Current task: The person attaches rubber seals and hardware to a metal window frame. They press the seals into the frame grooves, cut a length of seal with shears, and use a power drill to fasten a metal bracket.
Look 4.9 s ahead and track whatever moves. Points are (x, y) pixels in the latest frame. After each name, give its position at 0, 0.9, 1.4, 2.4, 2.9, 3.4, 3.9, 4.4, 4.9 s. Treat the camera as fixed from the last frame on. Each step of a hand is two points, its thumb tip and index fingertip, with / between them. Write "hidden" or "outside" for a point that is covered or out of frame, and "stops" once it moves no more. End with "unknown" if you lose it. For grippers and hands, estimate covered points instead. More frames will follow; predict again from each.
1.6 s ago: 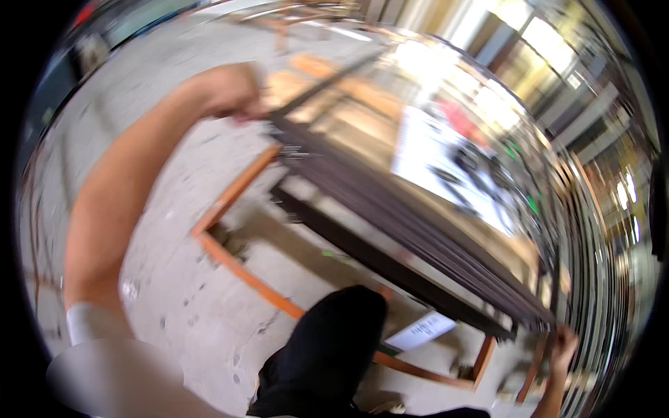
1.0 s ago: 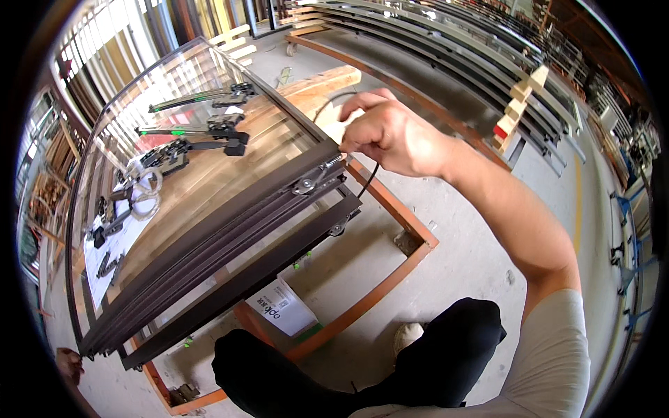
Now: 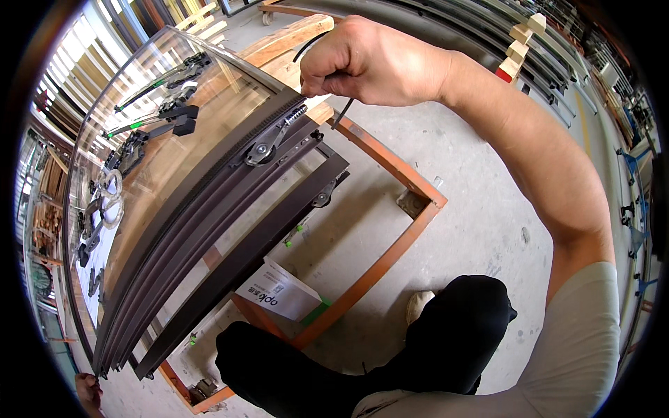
black and orange toothed rubber strip: (172, 204) (166, 201) (156, 272) (96, 377) (95, 383) (91, 386) hidden (99, 375) (98, 374)
left hand: (90, 379)/(88, 375) (84, 371)/(86, 368) (107, 369)/(108, 375) (96, 371)/(98, 374) (96, 367)/(98, 371) (98, 367)/(97, 369) (96, 370)/(100, 376) (97, 377)/(99, 378) (98, 378)/(99, 378)
right hand: (317, 91)/(320, 87) (335, 88)/(335, 85) (290, 74)/(234, 60) (102, 366)/(100, 361) (99, 366)/(98, 363) (98, 367)/(95, 368) stops

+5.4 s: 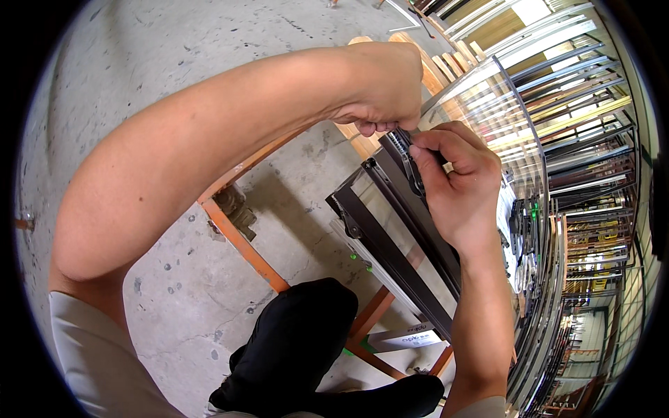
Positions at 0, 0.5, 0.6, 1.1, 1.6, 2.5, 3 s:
black and orange toothed rubber strip: (408, 140) (406, 137) (406, 137) (521, 340) (510, 307) (481, 276) (479, 297)
left hand: (397, 123)/(385, 118) (397, 121)/(391, 120) (398, 122)/(390, 121) (403, 122)/(396, 122) (392, 117)/(387, 118) (379, 104)/(371, 103) (336, 70)/(329, 68)
right hand: (422, 147)/(424, 144) (420, 149)/(421, 145) (421, 149)/(420, 145) (420, 150)/(419, 146) (448, 196)/(449, 191) (491, 296)/(495, 291) (501, 331)/(504, 328)

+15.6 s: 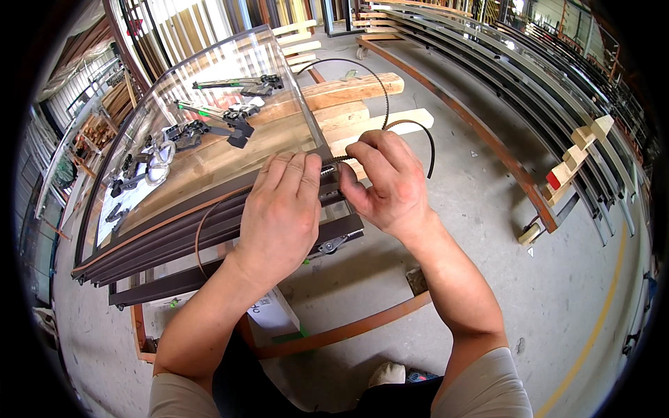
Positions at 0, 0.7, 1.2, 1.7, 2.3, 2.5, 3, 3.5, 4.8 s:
black and orange toothed rubber strip: (209, 205) (211, 204) (211, 204) (211, 202) (211, 203) (210, 203) (226, 200) (225, 207) (409, 306)
right hand: (349, 168)/(355, 150) (353, 168)/(356, 152) (354, 168)/(355, 152) (355, 171)/(356, 151) (356, 169)/(356, 150) (358, 166)/(359, 149) (359, 180)/(360, 161) (352, 197)/(353, 179) (433, 396)/(435, 401)

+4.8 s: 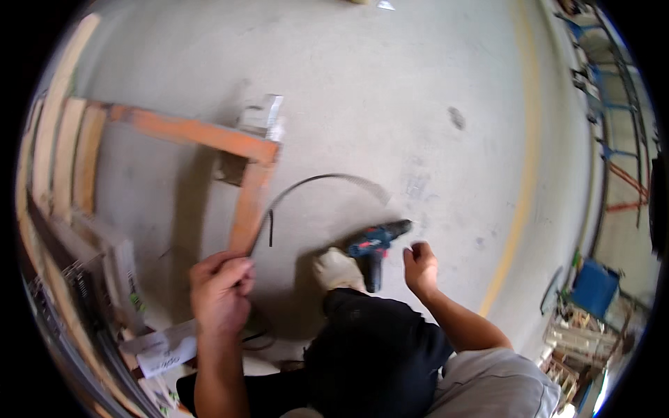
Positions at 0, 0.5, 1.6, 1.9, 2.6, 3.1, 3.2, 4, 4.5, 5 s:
black and orange toothed rubber strip: (261, 222) (189, 313) (165, 288) (331, 170) (348, 158) (351, 169) (352, 171) (362, 187) (365, 194) (239, 211)
large metal shears: hidden hidden hidden (428, 220) (397, 230) (383, 223) (385, 224) (383, 225) (380, 230) (382, 234)
left hand: (249, 260)/(250, 254) (242, 277)/(250, 272) (234, 296)/(243, 287) (317, 188)/(322, 186) (341, 166)/(342, 161) (348, 175)/(345, 170) (349, 177)/(346, 170) (358, 190)/(358, 195) (359, 197)/(362, 203) (367, 200)/(368, 206)
right hand: (405, 250)/(413, 252) (160, 271)/(165, 251) unknown

